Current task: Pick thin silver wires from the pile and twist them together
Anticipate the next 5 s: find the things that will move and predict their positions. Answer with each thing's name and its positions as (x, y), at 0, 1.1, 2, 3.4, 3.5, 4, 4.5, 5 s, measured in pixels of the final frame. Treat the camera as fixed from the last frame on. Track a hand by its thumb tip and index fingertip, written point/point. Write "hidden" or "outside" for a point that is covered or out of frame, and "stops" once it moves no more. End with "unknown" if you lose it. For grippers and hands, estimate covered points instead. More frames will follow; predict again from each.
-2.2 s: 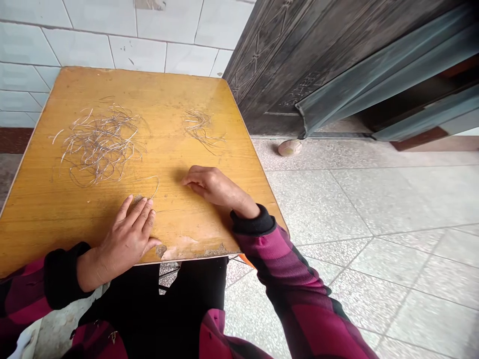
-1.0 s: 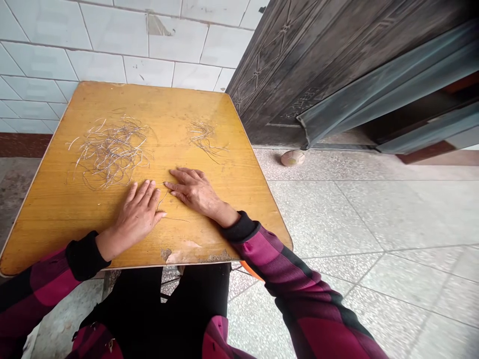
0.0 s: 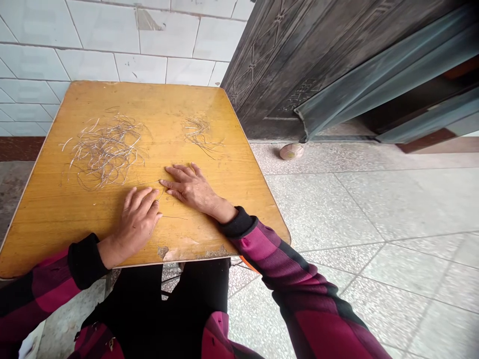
thin silver wire: (160, 196) (161, 194) (173, 213) (199, 149) (193, 157) stops
thin bent silver wire: hidden hidden hidden hidden hidden (137, 151) (143, 155) (162, 158)
left hand: (157, 212)/(162, 206) (163, 212)/(155, 187) (159, 213)/(162, 212) (104, 169)/(107, 170) (110, 172)/(112, 172) (123, 182)/(124, 182) (120, 181)/(123, 182) (119, 180)/(119, 182)
right hand: (167, 192)/(160, 182) (175, 216)/(166, 176) (182, 214)/(188, 206) (205, 162)/(205, 158) (203, 161)/(202, 158) (145, 153)/(145, 151) (149, 152)/(152, 155) (167, 149)/(174, 152)

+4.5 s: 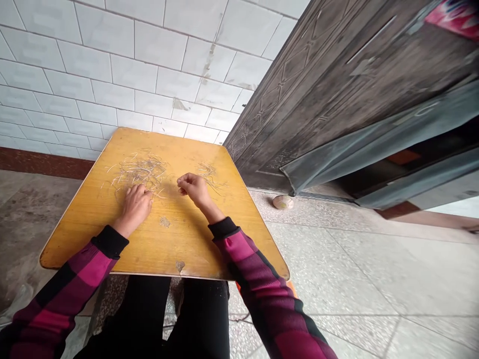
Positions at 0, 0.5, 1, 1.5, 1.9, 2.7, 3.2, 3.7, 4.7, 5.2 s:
thin bent silver wire: (172, 182) (189, 187) (178, 186) (185, 233) (180, 224) (179, 219) (178, 219) (174, 222) stops
left hand: (149, 200)/(150, 201) (148, 199)/(146, 200) (149, 179)/(153, 186) (177, 218)/(174, 218) (180, 219)/(182, 219) (175, 215)/(176, 221) (170, 209)/(172, 213) stops
right hand: (177, 181)/(179, 183) (195, 181)/(198, 184) (197, 207)/(201, 208) (195, 250)/(198, 250) (182, 230)/(183, 229) (176, 223)/(178, 225) (178, 230)/(179, 228) (176, 234)/(175, 235) (176, 240)/(171, 240) (175, 234)/(172, 236)

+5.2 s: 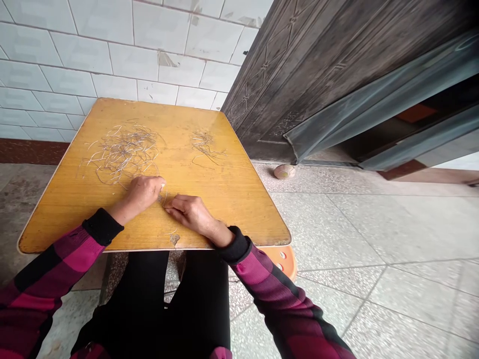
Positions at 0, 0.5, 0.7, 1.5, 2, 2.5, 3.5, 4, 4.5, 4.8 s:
left hand: (160, 184)/(165, 190) (158, 179)/(163, 180) (158, 180)/(164, 180) (159, 183)/(164, 185) (164, 187)/(165, 192) (164, 189)/(165, 193) (164, 221)/(171, 210) (166, 240)/(166, 217) (172, 239)/(167, 215) (176, 239)/(170, 215)
right hand: (167, 209)/(165, 211) (170, 205)/(165, 205) (170, 204)/(169, 209) (164, 211)/(163, 214) (162, 208)/(158, 212) (161, 210)/(159, 212) (168, 211)/(163, 210) (179, 212)/(179, 214) (185, 209)/(178, 216) (184, 209)/(181, 215)

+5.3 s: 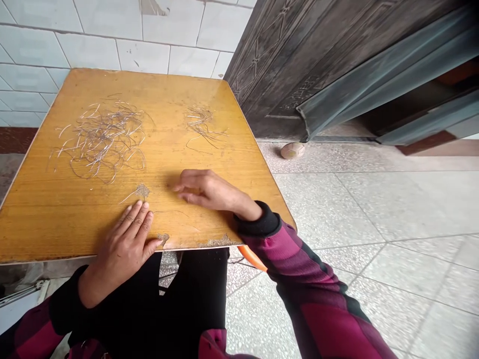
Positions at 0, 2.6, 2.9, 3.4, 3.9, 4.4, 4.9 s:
thin bent silver wire: (144, 197) hidden (155, 201) (159, 197) (159, 197) (164, 192) (164, 193)
left hand: (159, 238)/(155, 214) (152, 221)/(145, 196) (158, 213)/(158, 187) (123, 162)/(127, 160) (120, 168)/(124, 169) (152, 211)/(153, 220) (152, 205)/(153, 215)
right hand: (180, 199)/(175, 198) outside (198, 281)/(193, 271) (186, 237)/(191, 237) (193, 230)/(193, 232) (187, 232)/(191, 236) (182, 219)/(181, 222)

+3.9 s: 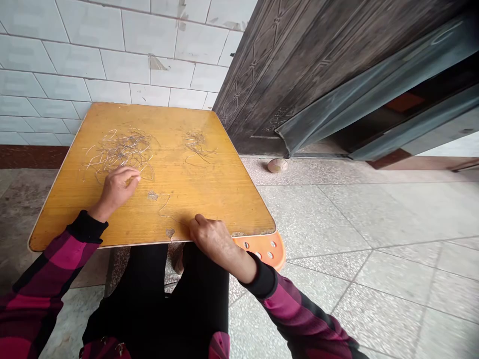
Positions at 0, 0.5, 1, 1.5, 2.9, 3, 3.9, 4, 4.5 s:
thin bent silver wire: (165, 201) (170, 199) (171, 200) (170, 209) (169, 199) (169, 199) (191, 165) (191, 159) (185, 156)
left hand: (140, 178)/(142, 179) (163, 212)/(164, 220) (163, 208)/(163, 216) (164, 209)/(164, 218) (143, 182)/(147, 181) (139, 179)/(143, 178) (133, 181)/(136, 182) (132, 181)/(135, 181) (129, 180)/(129, 184)
right hand: (196, 228)/(195, 231) (191, 230)/(194, 233) (187, 219)/(186, 222) (173, 213)/(172, 217) (203, 214)/(198, 211) (199, 213)/(195, 211) (196, 165)/(196, 170) (194, 161)/(194, 165) (150, 179)/(152, 182)

